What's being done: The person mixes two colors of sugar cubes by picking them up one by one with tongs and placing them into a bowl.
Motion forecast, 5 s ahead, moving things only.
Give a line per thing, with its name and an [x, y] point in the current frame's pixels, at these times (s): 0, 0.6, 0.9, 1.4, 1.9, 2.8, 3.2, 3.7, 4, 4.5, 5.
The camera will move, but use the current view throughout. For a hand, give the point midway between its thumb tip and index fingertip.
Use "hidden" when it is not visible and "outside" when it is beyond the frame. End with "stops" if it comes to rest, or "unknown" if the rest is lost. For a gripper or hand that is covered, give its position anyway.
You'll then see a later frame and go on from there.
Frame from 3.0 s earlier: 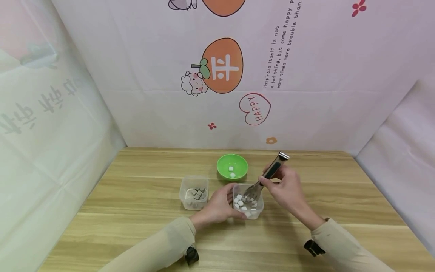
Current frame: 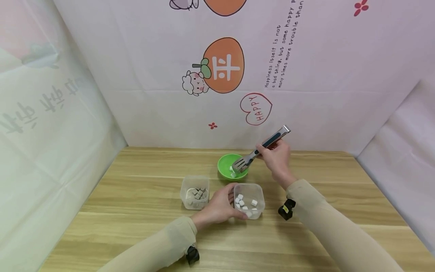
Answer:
metal tongs with dark grip: [262, 148] [270, 151] [275, 160] [266, 175] [260, 177] [260, 174] [262, 174] [259, 174] [261, 173] [257, 173] [257, 174]
right hand: [264, 145] [272, 147] [277, 156] [267, 172] [261, 173] [259, 172] [263, 171] [260, 172] [262, 171] [257, 174] [257, 175]

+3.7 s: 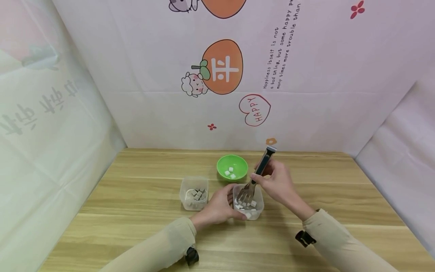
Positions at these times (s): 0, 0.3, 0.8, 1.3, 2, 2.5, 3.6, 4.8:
metal tongs with dark grip: [258, 175] [260, 173] [256, 174] [256, 175] [268, 170] [273, 157] [264, 146] [261, 172]
white sugar cube: hidden hidden hidden [241, 197] [242, 196] [240, 183] [235, 172] [235, 172]
right hand: [259, 173] [261, 172] [256, 174] [256, 175] [268, 168] [275, 153] [267, 143] [261, 170]

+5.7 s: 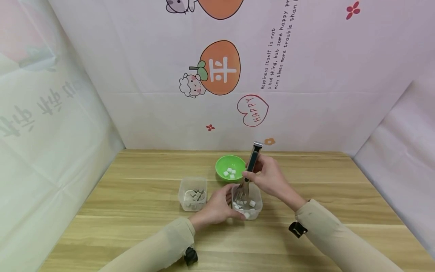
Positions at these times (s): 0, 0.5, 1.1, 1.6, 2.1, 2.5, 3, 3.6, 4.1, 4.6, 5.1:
metal tongs with dark grip: [249, 171] [256, 171] [253, 178] [254, 178] [257, 175] [256, 177] [259, 176] [273, 162] [267, 148] [260, 148] [269, 158]
white sugar cube: hidden hidden hidden hidden hidden [248, 200] [249, 201] [248, 190] [240, 173] [235, 174] [230, 176]
right hand: [250, 171] [255, 171] [253, 179] [253, 179] [257, 177] [256, 179] [260, 177] [271, 162] [265, 146] [260, 146] [266, 158]

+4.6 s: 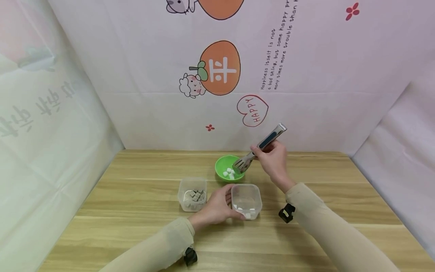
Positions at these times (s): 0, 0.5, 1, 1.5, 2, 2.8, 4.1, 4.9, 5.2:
metal tongs with dark grip: [260, 148] [269, 158] [258, 176] [254, 176] [260, 173] [260, 170] [263, 145] [267, 148] [272, 155]
white sugar cube: hidden hidden hidden hidden [241, 199] [241, 197] [239, 171] [235, 175] [235, 175]
right hand: [259, 146] [266, 158] [255, 178] [251, 178] [258, 173] [259, 171] [264, 144] [267, 145] [269, 153]

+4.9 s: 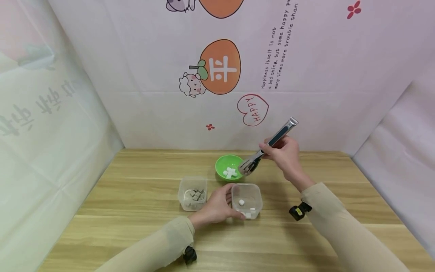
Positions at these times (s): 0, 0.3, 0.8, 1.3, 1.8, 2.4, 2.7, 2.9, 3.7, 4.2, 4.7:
metal tongs with dark grip: [268, 147] [272, 154] [263, 173] [259, 176] [258, 177] [266, 165] [268, 155] [266, 148] [259, 147] [268, 156] [262, 171]
white sugar cube: [241, 202] [241, 202] [241, 202] [241, 202] [242, 202] [243, 193] [241, 183] [239, 173] [233, 176] stops
right hand: [267, 144] [270, 153] [263, 172] [259, 176] [258, 177] [264, 166] [267, 153] [265, 146] [259, 145] [266, 155] [261, 172]

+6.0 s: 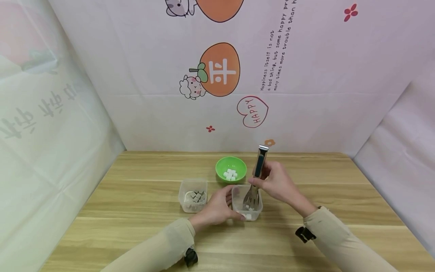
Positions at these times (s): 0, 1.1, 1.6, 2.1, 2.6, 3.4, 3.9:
metal tongs with dark grip: [257, 178] [262, 173] [272, 158] [268, 148] [260, 147] [269, 163] [263, 180]
white sugar cube: [251, 209] [248, 204] [246, 186] [241, 173] [235, 172] stops
right hand: [257, 180] [262, 173] [270, 156] [267, 145] [261, 145] [268, 162] [263, 181]

